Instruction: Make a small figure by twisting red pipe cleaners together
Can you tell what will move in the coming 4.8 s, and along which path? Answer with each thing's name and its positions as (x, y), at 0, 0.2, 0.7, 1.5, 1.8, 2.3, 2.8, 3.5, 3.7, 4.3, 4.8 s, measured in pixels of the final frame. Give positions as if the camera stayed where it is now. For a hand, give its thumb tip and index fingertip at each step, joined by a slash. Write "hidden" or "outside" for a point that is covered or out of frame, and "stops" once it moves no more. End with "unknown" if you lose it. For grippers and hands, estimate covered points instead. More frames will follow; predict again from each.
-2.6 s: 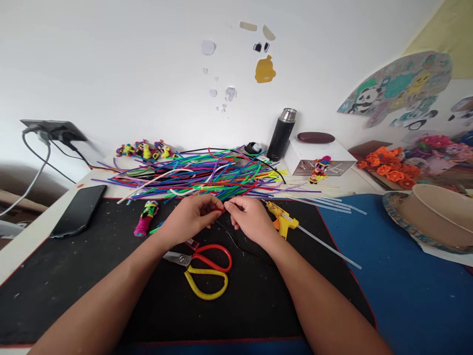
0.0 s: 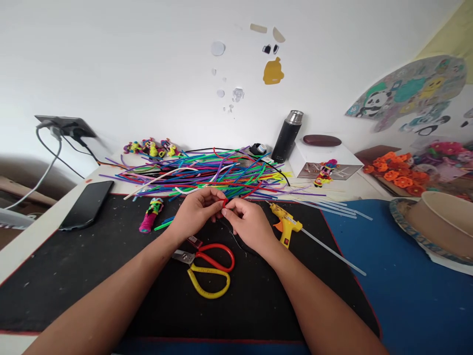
left hand: (229, 202)/(225, 200) (230, 202)/(227, 201) (222, 204)/(228, 193) (223, 199)/(223, 197) (228, 203)/(226, 200) (220, 205)/(223, 202) (221, 207)/(231, 209) (223, 205)/(227, 211) (224, 204)/(228, 209) (229, 204)/(228, 208) (232, 207)/(224, 205)
right hand: (224, 211)/(224, 216) (225, 211)/(224, 215) (226, 209)/(226, 214) (225, 201)/(226, 212) (228, 200)/(228, 206) (228, 201)/(231, 205) (228, 205)/(233, 208) (229, 201)/(235, 208) (229, 200)/(236, 207) (230, 197)/(233, 207) (229, 198)/(231, 205)

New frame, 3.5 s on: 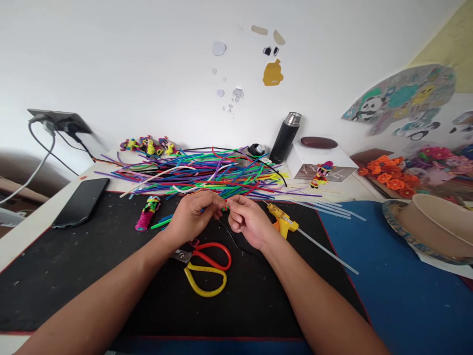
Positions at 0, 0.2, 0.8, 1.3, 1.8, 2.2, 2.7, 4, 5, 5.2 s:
left hand: (220, 204)/(225, 210) (221, 203)/(226, 209) (226, 203)/(225, 208) (230, 206)/(222, 205) (227, 199)/(223, 200) (225, 200)/(220, 201) (226, 200)/(224, 200) (226, 200)/(226, 200) (221, 204)/(225, 200) (222, 204)/(227, 202)
right hand: (226, 201)/(233, 208) (227, 199)/(233, 207) (228, 197)/(231, 207) (227, 197)/(229, 204) (229, 196)/(229, 203) stops

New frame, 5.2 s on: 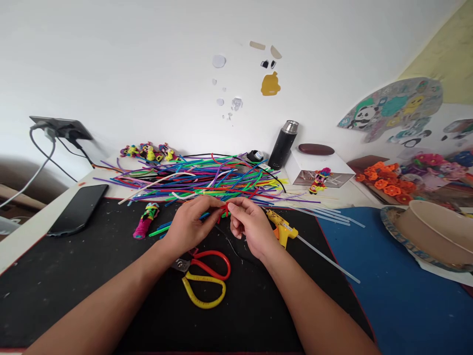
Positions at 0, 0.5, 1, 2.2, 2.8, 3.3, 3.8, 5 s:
left hand: (222, 211)/(227, 209) (225, 211)/(226, 210) (223, 204)/(220, 204) (230, 211)/(228, 210) (232, 223)/(226, 208) (229, 216)/(225, 213) (229, 213)/(223, 207) (229, 211)/(224, 209)

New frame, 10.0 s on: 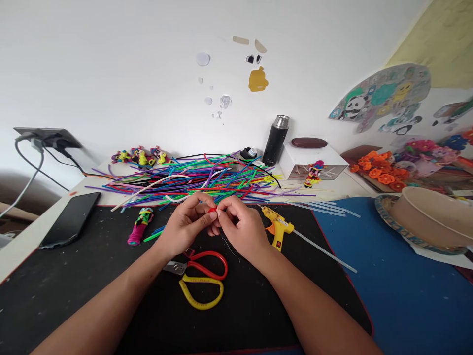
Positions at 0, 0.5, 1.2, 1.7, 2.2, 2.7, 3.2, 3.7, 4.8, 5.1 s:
right hand: (219, 211)/(219, 216) (218, 209)/(217, 214) (221, 208)/(217, 212) (220, 210)/(217, 217) (218, 211)/(216, 217) (215, 211)/(217, 214) (217, 213)/(221, 214) (218, 208)/(222, 210) (222, 201)/(225, 208) (220, 202)/(225, 210)

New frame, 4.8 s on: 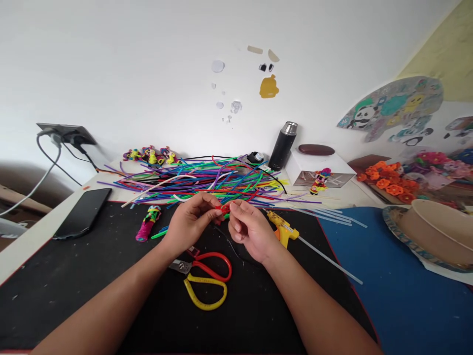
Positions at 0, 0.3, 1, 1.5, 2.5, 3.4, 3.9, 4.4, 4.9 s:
small twisted red pipe cleaner: (224, 209) (226, 212) (223, 211) (220, 212) (219, 211) (214, 206) stops
short red pipe cleaner piece: hidden hidden hidden hidden hidden (227, 211) (251, 209) (251, 209) (250, 233)
left hand: (224, 209)/(218, 208) (224, 213)/(221, 213) (224, 212)/(219, 212) (224, 214)/(219, 212) (228, 214)/(218, 212) (220, 205)/(210, 204) stops
right hand: (231, 203)/(232, 210) (229, 204)/(232, 212) (227, 206)/(222, 214) (224, 209)/(223, 212) (222, 211)/(224, 211) (239, 196)/(236, 205) (246, 190)/(233, 200) (250, 188)/(233, 200) (234, 198)/(225, 210)

